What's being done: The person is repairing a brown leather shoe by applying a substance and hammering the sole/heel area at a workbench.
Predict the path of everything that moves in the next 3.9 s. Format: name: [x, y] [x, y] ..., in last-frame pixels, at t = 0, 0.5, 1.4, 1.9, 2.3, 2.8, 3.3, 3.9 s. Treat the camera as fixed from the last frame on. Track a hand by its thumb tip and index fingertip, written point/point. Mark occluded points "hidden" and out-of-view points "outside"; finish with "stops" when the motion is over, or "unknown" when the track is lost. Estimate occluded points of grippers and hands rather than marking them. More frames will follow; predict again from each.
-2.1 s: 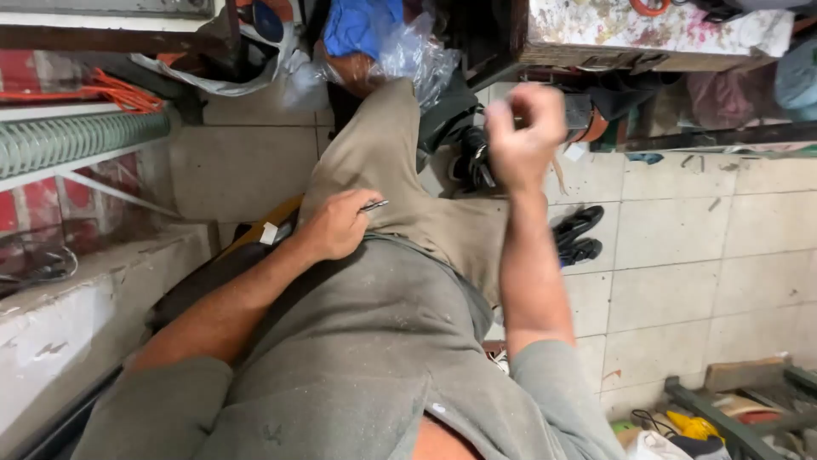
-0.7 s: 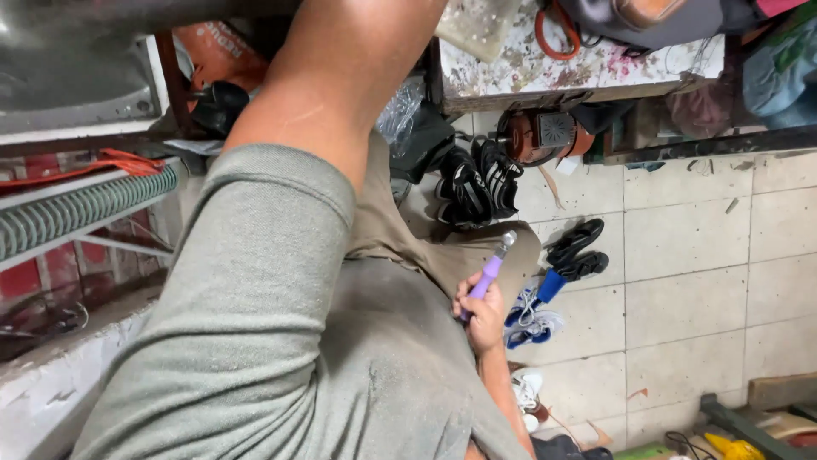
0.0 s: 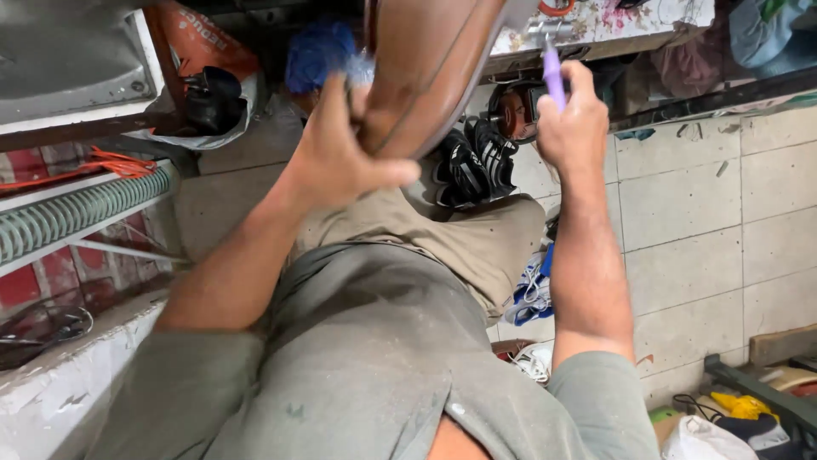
brown leather shoe: [421, 70] [368, 195] [428, 175] [427, 186] [424, 195] [382, 206] [387, 199] [419, 194]
purple-handled hammer: [553, 66] [537, 292] [485, 199] [457, 151] [457, 151] hidden hidden [518, 284]
thin metal hole punch: hidden [300, 227] [382, 175] [377, 178] [374, 192] hidden hidden [370, 206]
left hand: [413, 173]/[362, 111] [326, 282]/[298, 234] [400, 221]/[377, 179] [375, 225]/[372, 178] [387, 232]/[375, 192] [353, 174]/[356, 184] [354, 191]/[351, 191] [377, 247]/[364, 207]
right hand: [553, 104]/[555, 76] [516, 289]/[534, 291] [460, 355]/[457, 368] [492, 314]/[495, 317] [527, 178]/[527, 168] [413, 183]/[409, 165] [437, 137]/[441, 141] [506, 314]/[513, 290]

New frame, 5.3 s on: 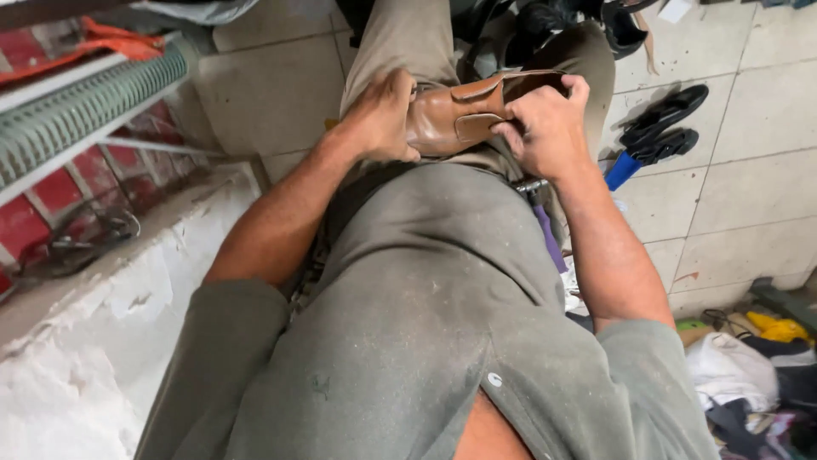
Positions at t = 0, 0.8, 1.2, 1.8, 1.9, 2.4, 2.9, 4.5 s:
brown leather shoe: [479, 115] [484, 78] [476, 78] [416, 73] [413, 79] [423, 99] outside outside
purple-handled hammer: [543, 222] [543, 222] [520, 147] [550, 210] stops
thin metal hole punch: [412, 92] [480, 79] [463, 85] [411, 84] [412, 91] [419, 93] outside outside
left hand: [418, 165]/[405, 96] [470, 118]/[468, 89] [468, 103]/[456, 93] [419, 88]/[410, 86] [420, 97]/[411, 91] [420, 104]/[411, 99] outside outside
right hand: [498, 125]/[513, 123] [507, 115]/[516, 100] [527, 165]/[543, 151] [569, 271]/[567, 254] [601, 199]/[602, 173] outside outside outside

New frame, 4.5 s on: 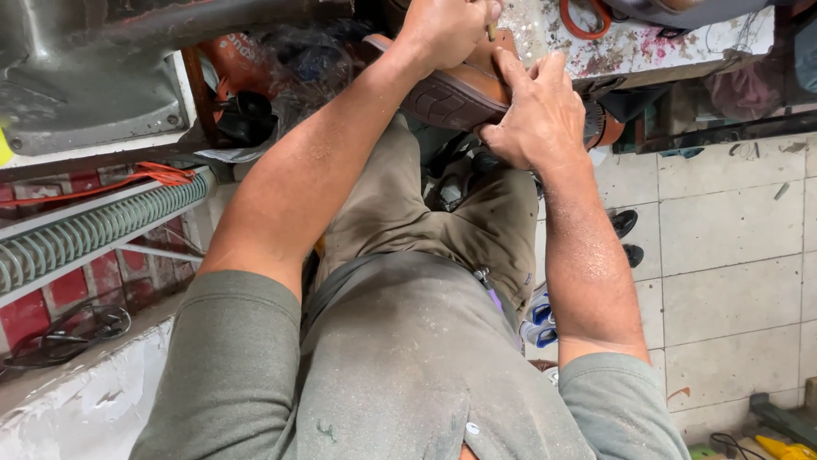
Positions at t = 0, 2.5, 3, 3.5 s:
brown leather shoe: [462, 87] hidden hidden [479, 98]
purple-handled hammer: [494, 296] [497, 306] [524, 295] [613, 65]
thin metal hole punch: [490, 28] hidden hidden [529, 13]
right hand: [488, 128]/[500, 55] [497, 305]/[509, 297] [520, 305]/[524, 296] [619, 98]/[639, 38]

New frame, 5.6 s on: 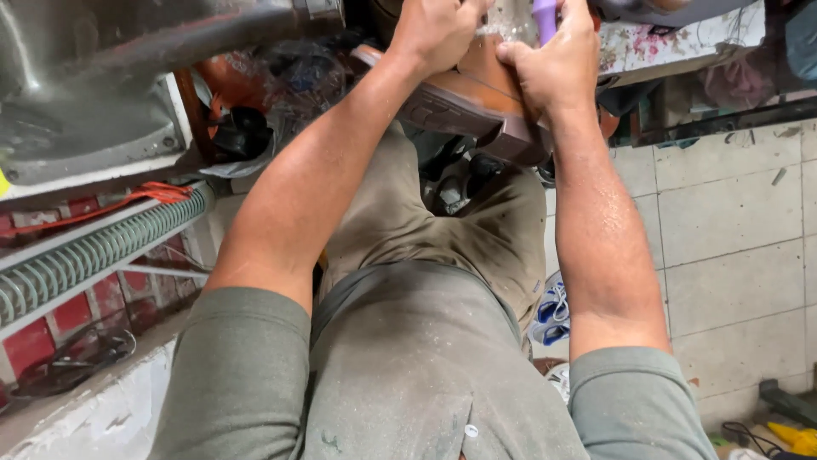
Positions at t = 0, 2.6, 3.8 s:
right hand: [500, 47]/[540, 8] [644, 50]/[645, 54] [503, 41]/[540, 20]

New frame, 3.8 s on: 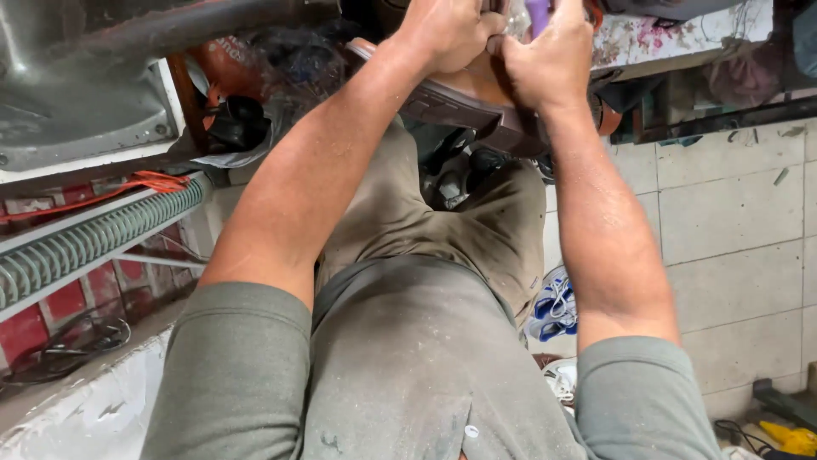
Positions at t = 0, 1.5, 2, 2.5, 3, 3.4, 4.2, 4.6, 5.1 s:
brown leather shoe: [466, 92] [471, 93] [477, 96] [483, 97] [483, 92] [477, 93] stops
purple-handled hammer: [537, 13] [526, 7] [762, 6] outside outside [566, 25] [535, 2] [537, 9] [533, 9]
thin metal hole punch: hidden hidden [499, 7] [505, 11] [503, 5] [494, 4] [475, 3] [470, 8] hidden
left hand: [499, 19]/[489, 26] [492, 23]/[476, 14] [498, 31]/[470, 27] [489, 29]/[480, 23] [496, 25]/[477, 23] [493, 50]/[517, 12] [481, 15]/[464, 27] [484, 4]/[456, 36] [478, 5]/[458, 25]
right hand: [505, 33]/[543, 12] [517, 36]/[526, 8] [682, 65]/[696, 32] [679, 59]/[666, 21] [626, 18]/outside [613, 69]/[620, 16] [494, 37]/[527, 25] [490, 33]/[525, 13] [488, 35]/[517, 23]

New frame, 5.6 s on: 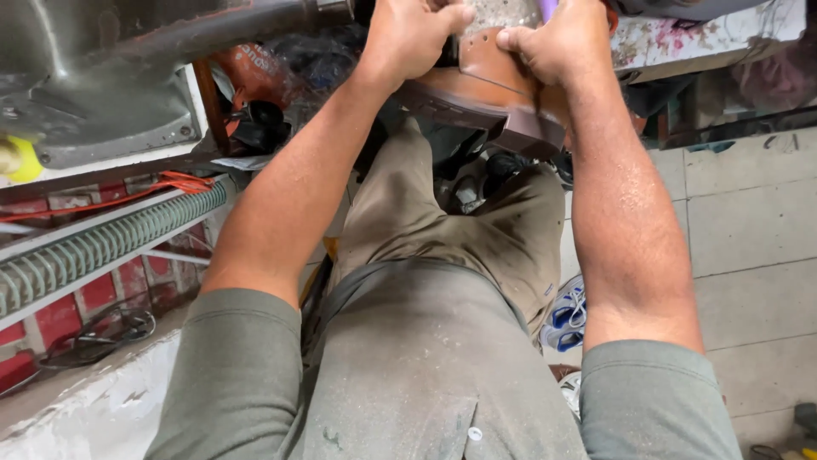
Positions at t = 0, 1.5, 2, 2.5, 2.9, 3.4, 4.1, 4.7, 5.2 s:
brown leather shoe: [483, 84] [479, 94] [485, 101] stops
purple-handled hammer: [548, 9] [553, 12] [553, 20] [578, 33] [550, 13] [552, 17] outside outside [587, 14]
left hand: [468, 13]/[452, 26] [492, 3]/[466, 19] [483, 17]/[466, 31] [502, 19]/[487, 20] [497, 11]/[466, 30] [498, 19]/[476, 34] [497, 23]/[475, 37] [499, 19]/[484, 38] [498, 14]/[484, 23]
right hand: [503, 32]/[539, 16] [500, 41]/[548, 30] [499, 41]/[541, 17] [545, 54]/[574, 31] [497, 55]/[543, 6] [499, 56]/[543, 11] outside/[686, 38] [654, 15]/outside [628, 37]/[624, 4]

